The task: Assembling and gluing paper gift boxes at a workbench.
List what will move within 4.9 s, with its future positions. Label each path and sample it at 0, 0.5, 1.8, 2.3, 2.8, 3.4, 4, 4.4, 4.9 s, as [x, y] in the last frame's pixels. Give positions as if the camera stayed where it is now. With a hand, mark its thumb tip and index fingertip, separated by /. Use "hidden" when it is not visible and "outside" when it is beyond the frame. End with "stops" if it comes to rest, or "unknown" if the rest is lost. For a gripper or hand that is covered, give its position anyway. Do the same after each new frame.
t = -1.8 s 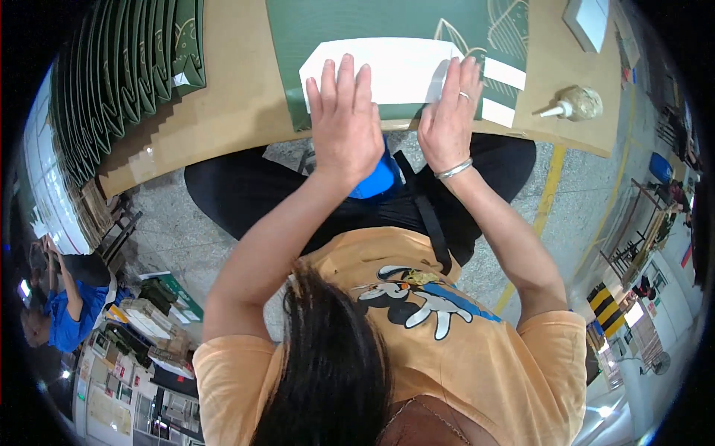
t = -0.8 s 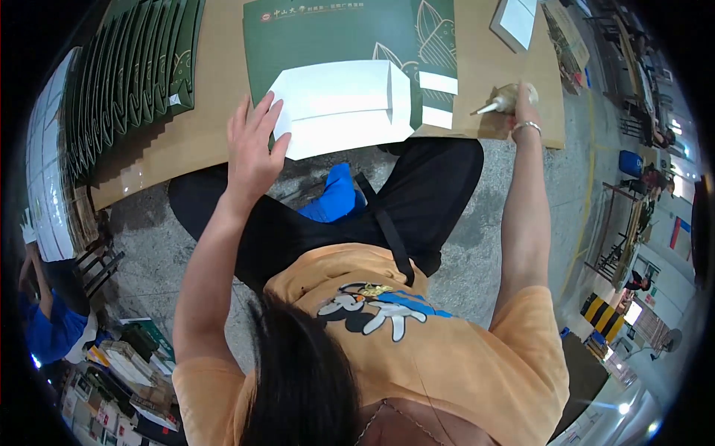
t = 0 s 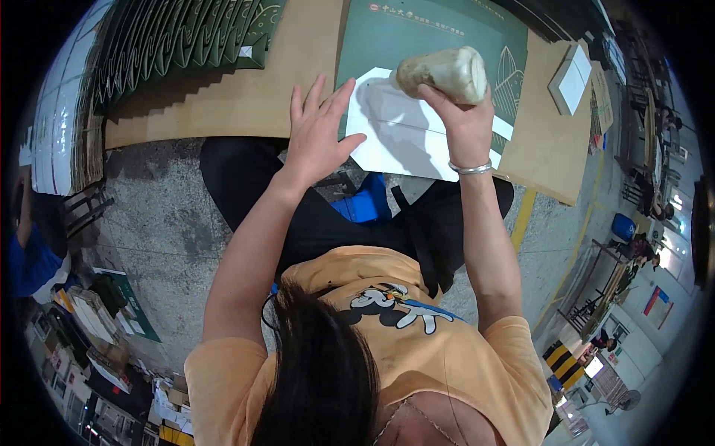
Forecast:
plastic glue bottle: [441, 75] [434, 66] [402, 108] [416, 126] [436, 137] [475, 152] [504, 166] [518, 163] [515, 166]
green paper gift bag: [419, 80] [420, 78] hidden [408, 80] [412, 88] [414, 99] stops
right hand: [419, 89]/[452, 62] [415, 83]/[449, 56] [388, 127]/[414, 94] [405, 143]/[427, 109] [426, 152]/[445, 123] [462, 163]/[480, 141] [493, 173]/[508, 158] [508, 167]/[522, 156] [508, 168]/[522, 158]

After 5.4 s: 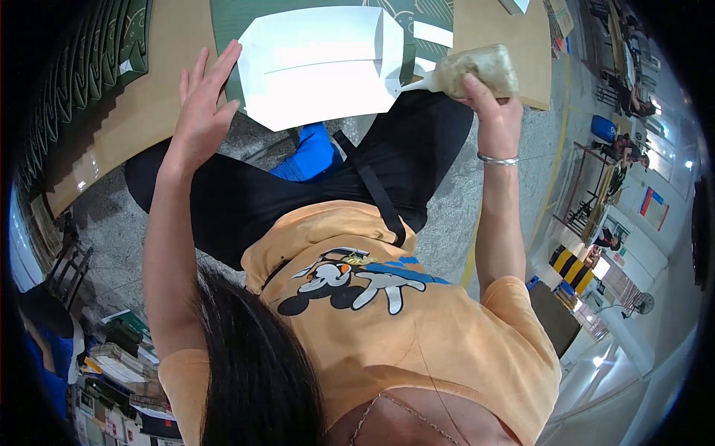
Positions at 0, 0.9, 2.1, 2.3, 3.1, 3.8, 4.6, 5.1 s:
plastic glue bottle: [471, 74] [466, 19] [501, 46] stops
green paper gift bag: hidden hidden [307, 13] [309, 16] [321, 16] [320, 23] [325, 17] outside
right hand: [468, 76]/[473, 66] [457, 21]/[470, 10] [402, 45]/[405, 22] [399, 53]/[401, 40] [378, 94]/[391, 68] [348, 90]/[375, 66] [377, 68]/[407, 51] outside

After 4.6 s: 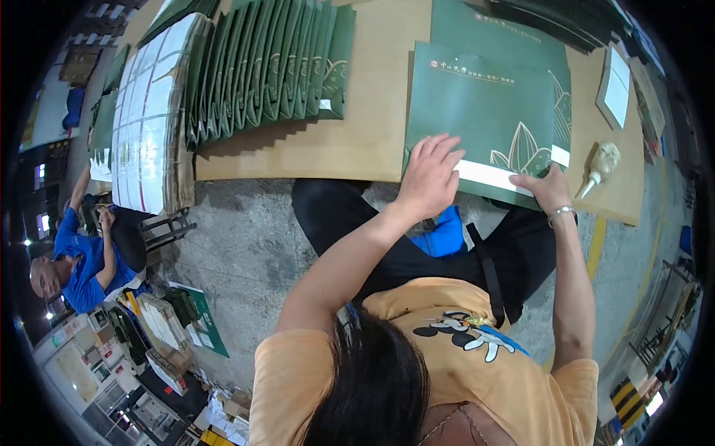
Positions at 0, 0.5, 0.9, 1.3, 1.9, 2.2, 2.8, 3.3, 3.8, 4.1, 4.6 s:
green paper gift bag: [483, 123] [491, 71] [371, 49] [346, 55] [341, 48] [342, 57] [326, 73] [341, 57] [338, 49] [339, 47] [338, 54]
row of folded green paper bags: [268, 67] [263, 65] [274, 52] [266, 65] [275, 71] [274, 70] [267, 86] [269, 81] [268, 71] [276, 78] [278, 79]
left hand: [453, 168]/[460, 148] [340, 84]/[336, 66] [334, 85]/[336, 61] [308, 65]/[311, 40] [286, 64]/[249, 52] [282, 63]/[243, 51] [290, 69]/[257, 54] [293, 60]/[254, 50] [255, 33]/[215, 37] [259, 50]/[223, 59] [270, 52]/[231, 58]
right hand: [514, 175]/[536, 164] [538, 111]/[565, 86] [362, 92]/[392, 73] [343, 90]/[352, 95] [311, 86]/[347, 58] [336, 54]/[366, 37] [321, 50]/[342, 34] [325, 75]/[346, 59] [292, 93]/[333, 66] [289, 94]/[332, 67] [322, 104]/[344, 79]

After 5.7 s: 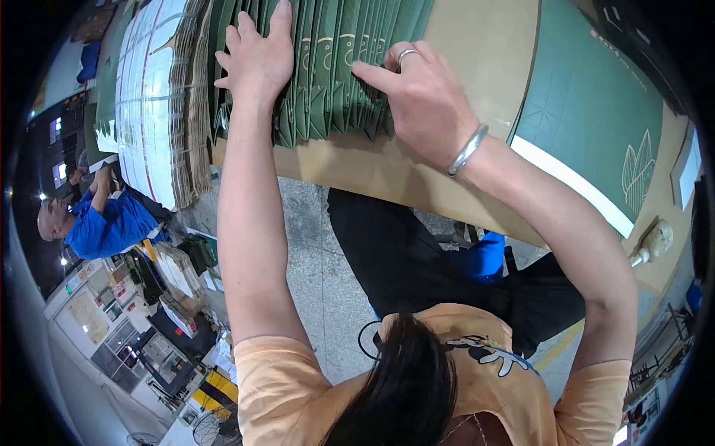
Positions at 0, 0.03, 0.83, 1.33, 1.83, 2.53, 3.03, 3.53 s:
green paper gift bag: [590, 111] [590, 111] [599, 124] [572, 146] [562, 146] [576, 241] [567, 263] [548, 241]
row of folded green paper bags: [318, 56] [320, 57] [300, 36] stops
left hand: [285, 3]/[236, 17] [286, 3]/[236, 17] [484, 140]/[469, 87] [517, 178]/[499, 135] [510, 176]/[495, 136] [543, 217]/[477, 127] [537, 221]/[504, 129] [515, 172]/[496, 125]
right hand: [397, 92]/[367, 74] [396, 95]/[369, 81] [563, 146]/[564, 121] [554, 132]/[564, 105] [531, 43]/[541, 31] [601, 25]/[604, 43] [578, 86]/[572, 90] [515, 76]/[511, 77]

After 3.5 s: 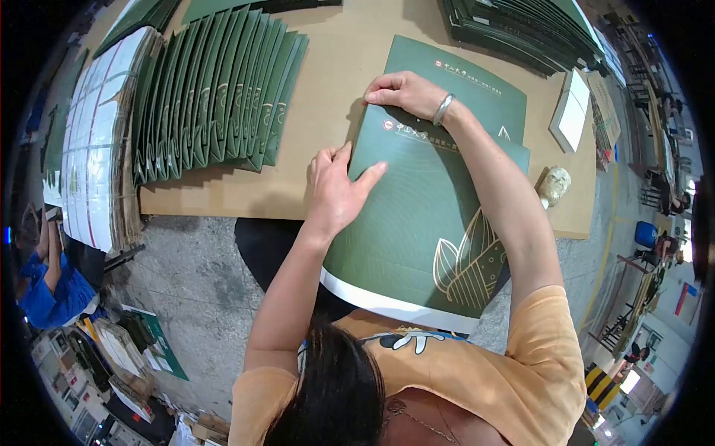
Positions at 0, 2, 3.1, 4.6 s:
green paper gift bag: [425, 217] [406, 191] [412, 169] [408, 180]
left hand: [379, 173]/[358, 142] [384, 128]/[360, 102] [391, 114]/[359, 91] [393, 118]/[361, 94]
right hand: [363, 98]/[365, 102] [428, 64]/[437, 54] [475, 172]/[478, 180] [437, 108]/[459, 89]

